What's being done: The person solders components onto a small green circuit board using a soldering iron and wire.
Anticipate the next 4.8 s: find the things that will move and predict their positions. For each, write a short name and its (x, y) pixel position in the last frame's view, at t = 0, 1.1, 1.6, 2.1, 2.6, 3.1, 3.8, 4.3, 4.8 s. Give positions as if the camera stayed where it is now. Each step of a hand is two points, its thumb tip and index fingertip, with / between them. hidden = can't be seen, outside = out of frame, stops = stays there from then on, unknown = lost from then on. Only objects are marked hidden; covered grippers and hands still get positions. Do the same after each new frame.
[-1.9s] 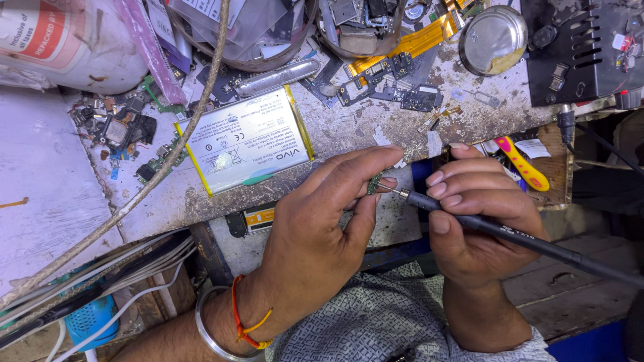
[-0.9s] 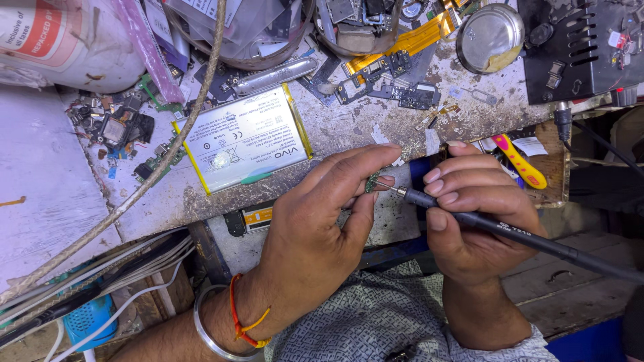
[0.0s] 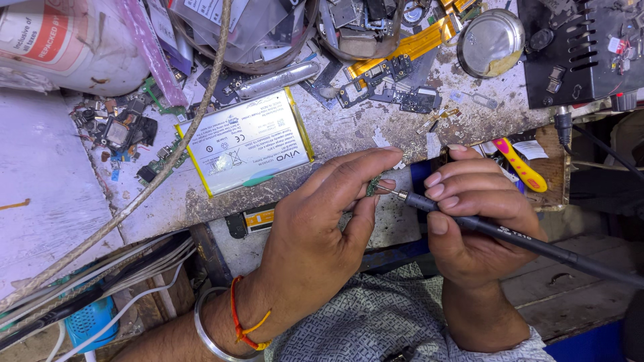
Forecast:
black soldering iron: (493, 230) (497, 230) (500, 230) (504, 230) (501, 230) (511, 231) (503, 234) stops
right hand: (435, 209)/(457, 201) (439, 211)/(462, 202) (440, 210)/(464, 201) (446, 212)/(466, 200) (441, 211)/(463, 200) (451, 212)/(471, 199) (439, 212)/(464, 200) stops

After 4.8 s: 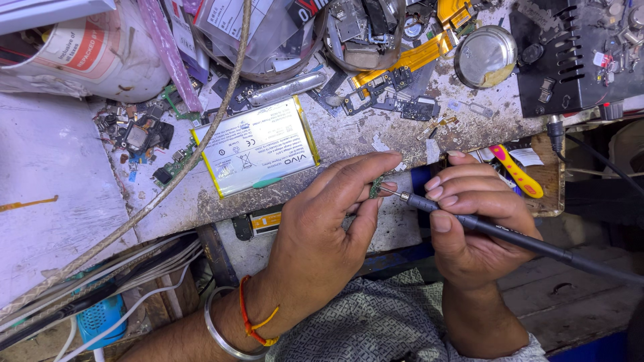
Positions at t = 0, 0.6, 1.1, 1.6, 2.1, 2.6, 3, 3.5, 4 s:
black soldering iron: (496, 230) (496, 231) (495, 230) (499, 232) (496, 232) (530, 224) (509, 235) (507, 242) (498, 245)
left hand: (377, 203)/(393, 156) (375, 200)/(394, 155) (376, 201)/(393, 156) (376, 200)/(394, 155) (375, 202)/(396, 156) (381, 201)/(396, 156) (395, 212)/(393, 153) (391, 203)/(384, 154) (390, 203)/(387, 156)
right hand: (440, 211)/(459, 201) (440, 211)/(459, 201) (438, 210)/(459, 200) (442, 213)/(463, 203) (439, 211)/(459, 202) (483, 215)/(495, 199) (460, 227)/(484, 208) (448, 224)/(466, 209) (436, 223)/(454, 210)

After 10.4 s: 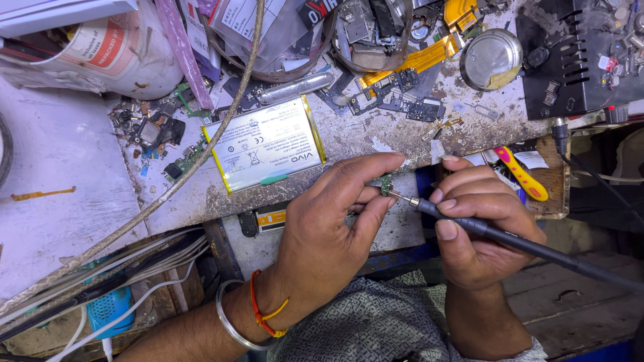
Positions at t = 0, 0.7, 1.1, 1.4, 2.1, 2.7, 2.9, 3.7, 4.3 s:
small green circuit board: (383, 184) (383, 183) (383, 184) (383, 184) (381, 184) (363, 175) (358, 171) stops
black soldering iron: hidden (499, 236) (499, 236) (498, 237) (498, 237) (511, 230) (507, 235) (497, 238) (498, 237)
left hand: (392, 203)/(395, 158) (392, 201)/(395, 157) (392, 200)/(394, 158) (392, 201)/(395, 159) (391, 203)/(393, 158) (373, 192)/(364, 141) (369, 190)/(358, 134) (367, 186)/(364, 138) (365, 185)/(363, 139)

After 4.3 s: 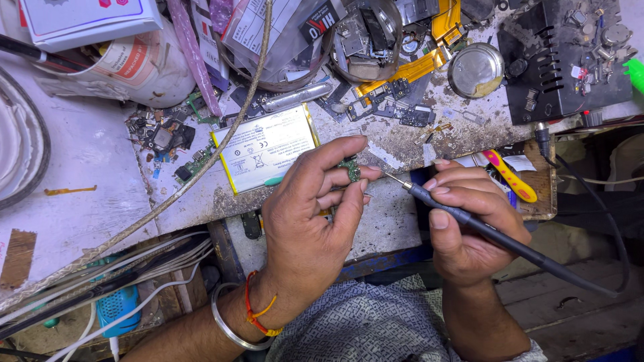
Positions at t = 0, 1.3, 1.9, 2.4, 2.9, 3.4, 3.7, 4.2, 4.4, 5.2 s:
small green circuit board: (351, 168) (363, 185) (382, 184) (377, 182) (376, 181) (378, 180) stops
black soldering iron: (481, 228) (485, 222) (470, 225) (462, 227) (463, 229) (479, 221) (488, 213) (502, 201) (505, 199) (495, 205)
left hand: (359, 183)/(357, 141) (368, 186)/(369, 148) (372, 189)/(384, 150) stops
right hand: (437, 211)/(446, 192) (447, 205)/(456, 185) (429, 199)/(439, 186) (423, 199)/(431, 187) (422, 201)/(431, 192) (435, 193)/(445, 180) (452, 186)/(456, 181) (464, 175)/(458, 187) (467, 172)/(460, 188) (454, 185)/(459, 176)

